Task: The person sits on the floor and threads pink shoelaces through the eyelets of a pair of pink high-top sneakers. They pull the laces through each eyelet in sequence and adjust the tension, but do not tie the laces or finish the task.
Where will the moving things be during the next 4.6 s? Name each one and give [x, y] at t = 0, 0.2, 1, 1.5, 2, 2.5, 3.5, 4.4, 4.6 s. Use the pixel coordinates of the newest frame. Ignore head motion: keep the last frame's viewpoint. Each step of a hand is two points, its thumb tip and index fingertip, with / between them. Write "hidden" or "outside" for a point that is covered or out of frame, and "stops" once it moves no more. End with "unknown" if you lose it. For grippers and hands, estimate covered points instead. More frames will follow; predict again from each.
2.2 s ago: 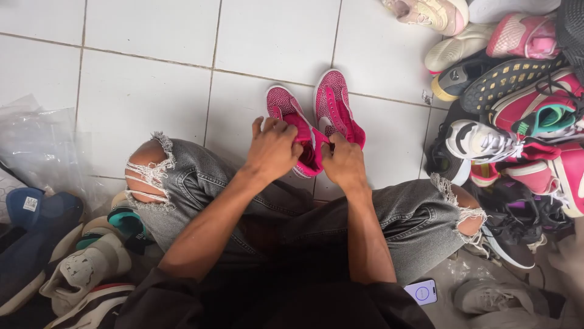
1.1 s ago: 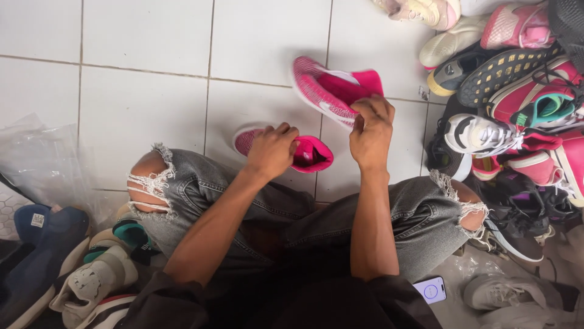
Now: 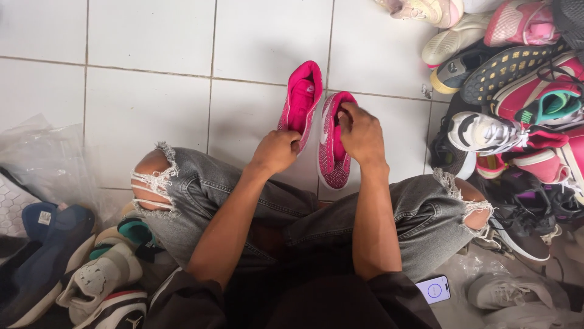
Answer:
pink shoelace: hidden hidden hidden hidden [308, 80] [329, 99] [316, 103] [286, 127] [276, 121]
left hand: [297, 144]/[300, 145] [291, 125]/[295, 120] [288, 137]/[292, 140] [290, 137]/[297, 134] [283, 118]/[296, 101] [305, 121]/[304, 110] [304, 129]/[311, 150] [289, 115]/[294, 119] [276, 110]/[282, 111]
right hand: [343, 114]/[341, 106] [326, 110]/[326, 103] [311, 91]/[304, 80] [299, 113]/[299, 97] [315, 81]/[310, 74] [353, 89]/[344, 86] [346, 88]/[335, 84] [285, 151]/[277, 153] [282, 150]/[280, 157]

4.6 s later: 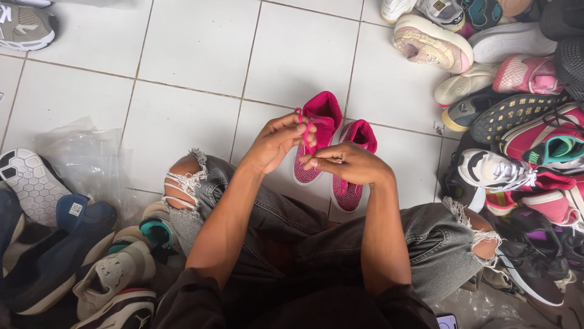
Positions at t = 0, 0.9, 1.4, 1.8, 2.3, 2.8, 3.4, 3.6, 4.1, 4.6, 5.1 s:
pink shoelace: [305, 136] [294, 140] [270, 137] [275, 131] [273, 142] [274, 138] [266, 146] [266, 148] [275, 147] [279, 150] [280, 149]
left hand: [306, 127]/[312, 128] [292, 131]/[302, 117] [295, 117]/[302, 114] [290, 146]/[298, 150] [303, 121]/[308, 120] [298, 139]/[301, 146] [302, 139]/[306, 120] [293, 124]/[296, 107] [289, 125]/[296, 120] [304, 122]/[310, 112] [291, 111]/[298, 103]
right hand: [309, 163]/[305, 169] [318, 144]/[315, 144] [296, 160]/[288, 157] [340, 115]/[332, 110] [289, 163]/[288, 163] [329, 119]/[322, 105] [291, 151]/[287, 145] [286, 159]/[285, 158] [311, 126]/[304, 119] [321, 119]/[317, 113] [312, 133]/[307, 131]

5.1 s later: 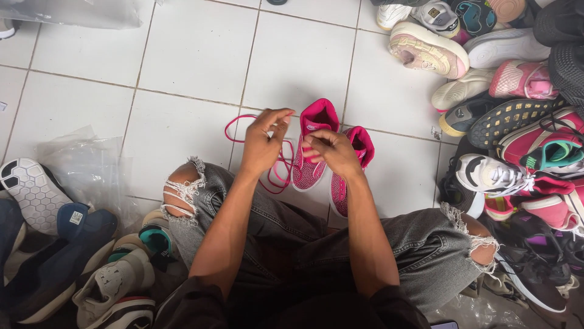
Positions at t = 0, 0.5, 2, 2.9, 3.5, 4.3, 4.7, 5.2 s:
pink high-top sneaker: [314, 143] [315, 142] [314, 141] [315, 141] [315, 140] [315, 138] [312, 129] [310, 130]
pink shoelace: [277, 156] [266, 141] stops
left hand: [287, 119]/[293, 111] [288, 158]/[291, 161] [299, 160]/[297, 160] [309, 165]/[314, 165] [302, 167]/[306, 169] [304, 168]/[308, 169] [304, 159]/[308, 160] [295, 154]/[301, 151]
right hand: [308, 140]/[304, 138] [310, 165]/[303, 164] [305, 169]/[301, 164] [318, 167]/[316, 165] [318, 179]/[319, 173] [314, 176]/[319, 168] [316, 161]/[316, 157] [327, 163]/[325, 160]

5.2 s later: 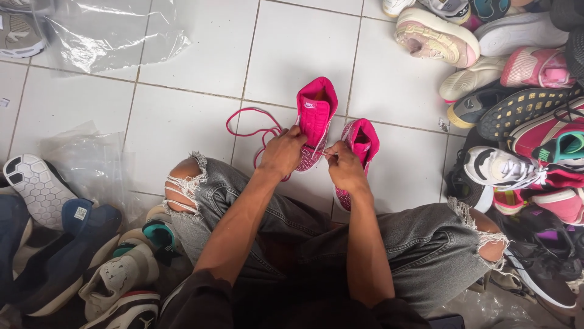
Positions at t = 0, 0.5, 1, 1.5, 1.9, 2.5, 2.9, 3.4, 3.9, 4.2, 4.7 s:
left hand: [297, 149]/[303, 145] [298, 150]/[302, 145] [304, 151]/[309, 147] [301, 152]/[301, 146] [294, 146]/[296, 146] [295, 150]/[300, 147] [300, 153]/[301, 149] [306, 149]/[298, 146] [307, 151]/[304, 146] [311, 144]/[312, 138] [317, 144]/[322, 138]
right hand: [330, 157]/[328, 154] [349, 135]/[345, 136] [326, 158]/[330, 156] [324, 157]/[326, 157] [328, 159]/[330, 151] [327, 154]/[327, 163] [329, 157]/[327, 165] [331, 155]/[327, 160] [331, 150]/[335, 152] [329, 146]/[334, 131] [364, 134]/[375, 123]

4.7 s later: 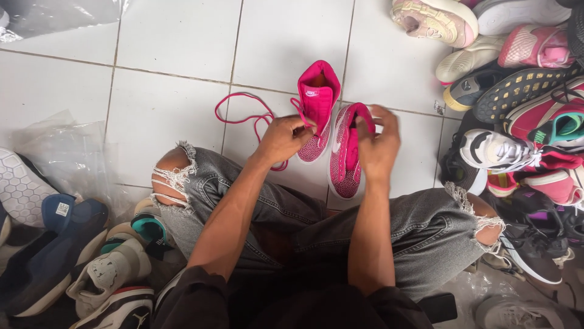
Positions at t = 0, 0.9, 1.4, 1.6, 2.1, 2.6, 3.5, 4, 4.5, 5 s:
pink shoelace: [258, 118] [261, 118] [258, 120] [258, 119] [259, 120] [259, 120] [253, 121] [255, 120] [273, 123] [252, 125]
left hand: [312, 131]/[318, 125] [312, 128]/[314, 123] [303, 139]/[293, 134] [302, 135]/[293, 132] [299, 134]/[295, 132] [298, 134]/[295, 133] [295, 133]/[293, 134] [292, 130]/[289, 132] [315, 136]/[325, 122] [274, 131]/[271, 134]
right hand: [361, 120]/[373, 108] [310, 140]/[312, 121] [325, 139]/[328, 145] [318, 147]/[320, 146] [343, 135]/[339, 135] [340, 134]/[344, 133] [324, 140]/[317, 146] [333, 137]/[336, 145] [322, 126]/[314, 124] [321, 138]/[322, 143]

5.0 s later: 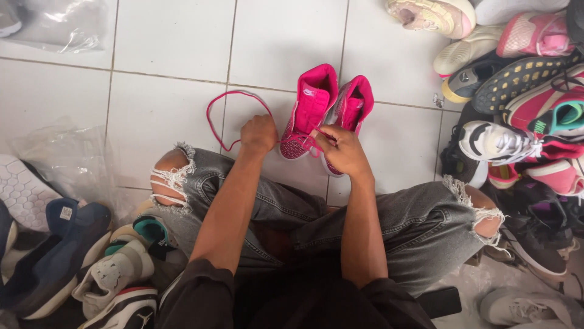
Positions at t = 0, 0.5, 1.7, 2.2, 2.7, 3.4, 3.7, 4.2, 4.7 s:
pink shoelace: [247, 124] [298, 138] [301, 143] [301, 146] [303, 145] [291, 128] [303, 138] [291, 122] [293, 139]
left hand: [270, 130]/[267, 133] [295, 116]/[300, 107] [311, 115]/[314, 108] [316, 119]/[318, 108] [314, 118]/[314, 108] [274, 89]/[277, 85] [304, 110]/[301, 120] [275, 89]/[281, 83] [304, 113]/[305, 113]
right hand: [315, 135]/[316, 140] [344, 115]/[331, 107] [317, 121]/[317, 114] [316, 123]/[316, 119] [315, 124]/[314, 118] [313, 127]/[308, 126] [323, 118]/[316, 118] [305, 130]/[301, 133] [316, 126]/[309, 126]

